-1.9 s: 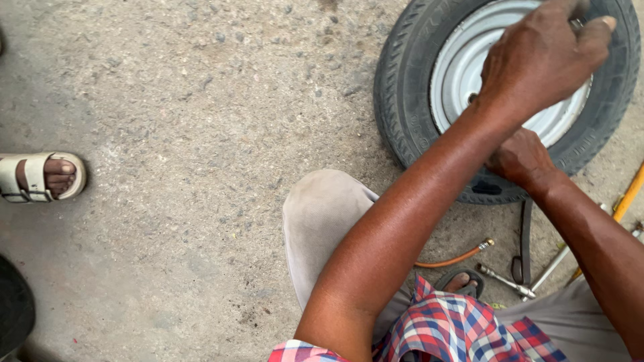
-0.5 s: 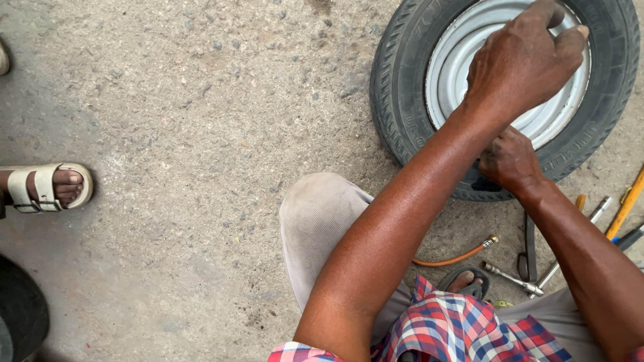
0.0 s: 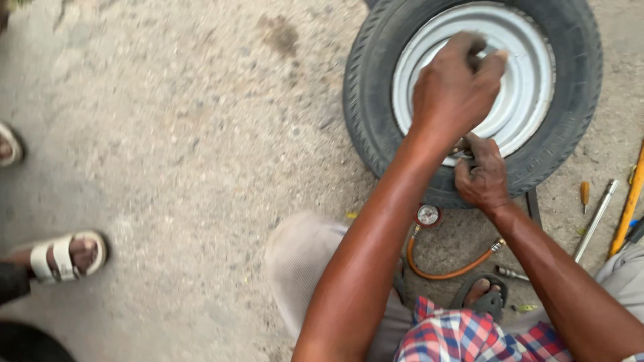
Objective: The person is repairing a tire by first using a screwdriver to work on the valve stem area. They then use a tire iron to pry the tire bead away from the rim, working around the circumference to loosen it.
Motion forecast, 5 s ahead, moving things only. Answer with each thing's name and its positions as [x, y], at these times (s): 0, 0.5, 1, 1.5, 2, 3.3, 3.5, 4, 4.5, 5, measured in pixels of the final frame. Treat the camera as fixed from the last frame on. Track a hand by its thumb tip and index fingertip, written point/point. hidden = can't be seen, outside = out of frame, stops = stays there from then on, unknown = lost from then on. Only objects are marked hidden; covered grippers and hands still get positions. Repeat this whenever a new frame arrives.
left hand: [499, 58]/[479, 45] [496, 63]/[478, 54] [494, 64]/[474, 55] [488, 70]/[467, 59] [484, 76]/[465, 63] [434, 148]/[439, 139] [439, 146]/[442, 130] [438, 137]/[441, 130] [416, 133]/[411, 131] [419, 135]/[412, 133]
right hand: [464, 159]/[463, 132] [460, 159]/[465, 125] [453, 164]/[466, 126] [451, 163]/[455, 132] [447, 164]/[451, 138] [455, 154]/[453, 133] [455, 152]/[457, 130] [459, 148]/[462, 122] [441, 137]/[451, 119] [431, 140]/[439, 122]

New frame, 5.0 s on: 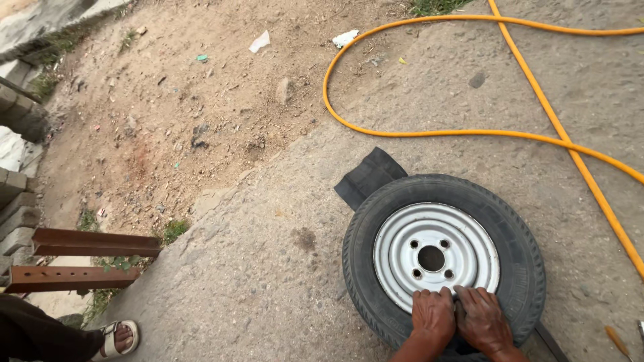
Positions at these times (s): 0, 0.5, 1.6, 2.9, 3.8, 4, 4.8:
left hand: [450, 301]/[445, 300] [451, 305]/[444, 300] [451, 305]/[445, 298] [444, 309]/[440, 303] [450, 307]/[446, 296] [451, 309]/[443, 289] [436, 303]/[452, 300]
right hand: [458, 302]/[457, 286] [462, 302]/[460, 284] [462, 305]/[459, 287] [461, 308]/[459, 295] [470, 309]/[469, 291] [471, 309]/[470, 290] [468, 314]/[465, 301]

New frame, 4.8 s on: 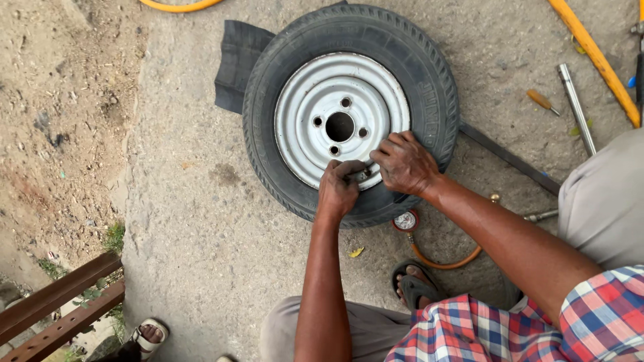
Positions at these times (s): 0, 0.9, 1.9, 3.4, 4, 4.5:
left hand: [351, 179]/[362, 166] [350, 189]/[365, 167] [358, 178]/[361, 175] [351, 194]/[370, 182] [344, 181]/[338, 150] [371, 180]/[360, 178]

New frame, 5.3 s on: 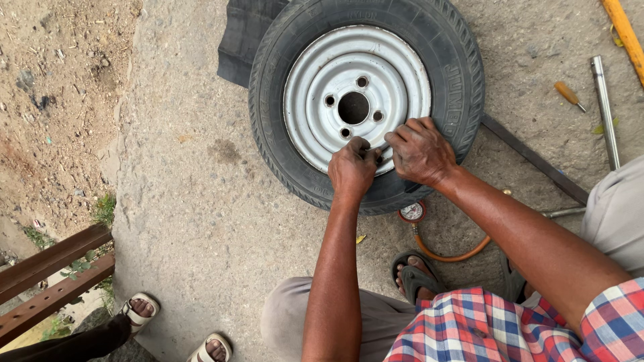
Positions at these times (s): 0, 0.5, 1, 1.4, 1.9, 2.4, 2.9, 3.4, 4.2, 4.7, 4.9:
left hand: [377, 152]/[367, 149] [376, 152]/[367, 150] [377, 153]/[367, 150] [371, 159]/[376, 146] [376, 165]/[383, 159] [374, 159]/[377, 151] [377, 176]/[364, 163] [370, 180]/[363, 172] stops
right hand: [397, 150]/[389, 136] [397, 151]/[389, 137] [396, 152]/[389, 138] [397, 152]/[389, 138] [399, 151]/[391, 138] [399, 151]/[391, 138] [397, 156]/[390, 147] [396, 165]/[408, 161] stops

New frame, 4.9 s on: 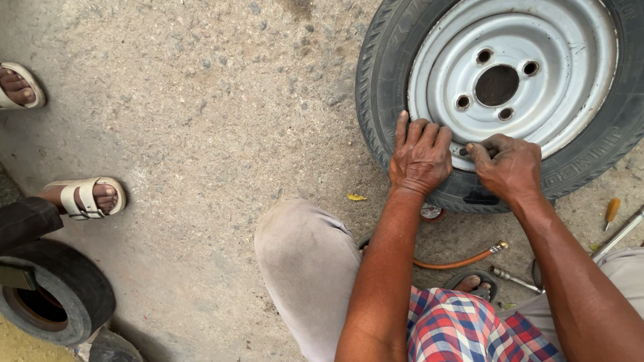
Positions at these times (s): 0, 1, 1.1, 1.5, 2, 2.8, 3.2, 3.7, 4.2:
left hand: [443, 144]/[445, 134] [444, 142]/[446, 130] [443, 148]/[445, 137] [441, 145]/[443, 135] [441, 147]/[444, 135] [440, 146]/[443, 135] [455, 143]/[458, 129] [490, 145]/[479, 134] [488, 139]/[473, 122]
right hand: [470, 147]/[478, 149] [470, 152]/[476, 153] [471, 148]/[481, 150] [469, 150]/[471, 152] [472, 159]/[475, 148] [470, 161]/[482, 155] [481, 144]/[493, 145] [546, 148]/[560, 139] outside

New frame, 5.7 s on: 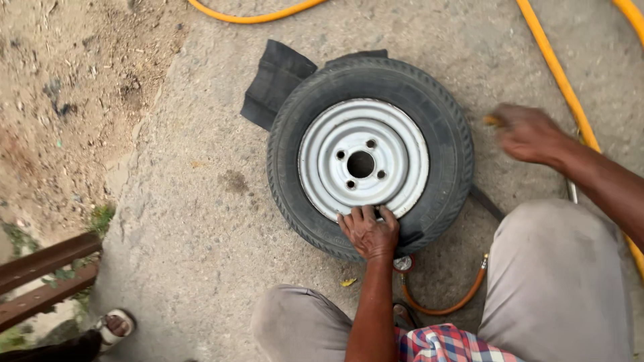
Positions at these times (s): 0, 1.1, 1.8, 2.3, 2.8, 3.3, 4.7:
small orange-handled screwdriver: [493, 121] [459, 113] [391, 182] [392, 180] hidden hidden hidden
left hand: [382, 209]/[372, 207] [381, 202]/[372, 203] [377, 204]/[373, 208] [377, 203]/[373, 208] [376, 202]/[374, 206] [379, 204]/[375, 204] [371, 191]/[369, 194]
right hand: [499, 133]/[489, 116] [438, 136]/[457, 113] [379, 190]/[381, 181] [380, 189]/[383, 180] [379, 189]/[393, 182] [381, 192]/[393, 187] [379, 178]/[374, 173]

